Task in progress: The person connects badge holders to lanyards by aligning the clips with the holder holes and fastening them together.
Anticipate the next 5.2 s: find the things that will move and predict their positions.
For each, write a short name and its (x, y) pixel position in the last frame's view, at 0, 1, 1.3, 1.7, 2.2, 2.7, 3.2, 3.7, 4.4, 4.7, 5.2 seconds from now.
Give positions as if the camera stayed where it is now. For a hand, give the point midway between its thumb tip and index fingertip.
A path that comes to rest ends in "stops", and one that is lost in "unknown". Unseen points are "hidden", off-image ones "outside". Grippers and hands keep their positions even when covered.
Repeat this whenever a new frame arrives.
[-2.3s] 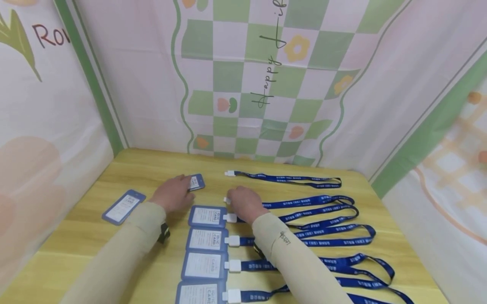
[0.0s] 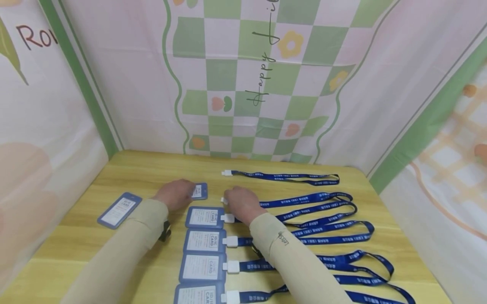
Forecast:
blue badge holder: (193, 192) (197, 195) (199, 195) (202, 196) (204, 197) stops
left hand: (203, 194) (208, 196) (211, 197) (214, 197) (215, 197) stops

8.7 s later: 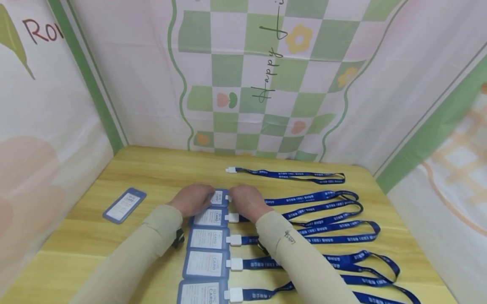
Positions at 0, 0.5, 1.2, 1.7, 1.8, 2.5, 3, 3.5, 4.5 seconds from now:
right hand: (242, 201) (242, 201) (240, 199) (240, 195) (241, 195) (243, 185) (245, 177) (243, 174) (242, 180)

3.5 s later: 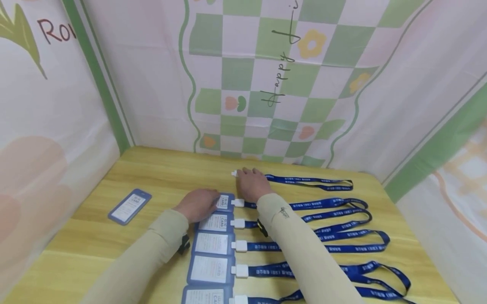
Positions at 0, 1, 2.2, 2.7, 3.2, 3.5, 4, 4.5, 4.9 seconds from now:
right hand: (250, 178) (248, 184) (248, 187) stops

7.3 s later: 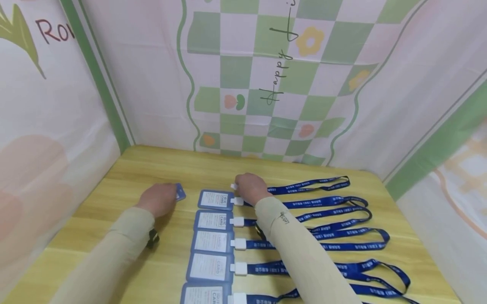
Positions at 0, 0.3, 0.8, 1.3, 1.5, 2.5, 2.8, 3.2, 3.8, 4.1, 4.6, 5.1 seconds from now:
blue badge holder: (167, 195) (172, 193) (179, 190) (186, 186) (189, 184) (199, 181) (201, 181) (201, 182) (208, 182) stops
left hand: (182, 199) (187, 196) (194, 190) (201, 186) (204, 185) (217, 184) (217, 184) (213, 184) (219, 185) (221, 187) stops

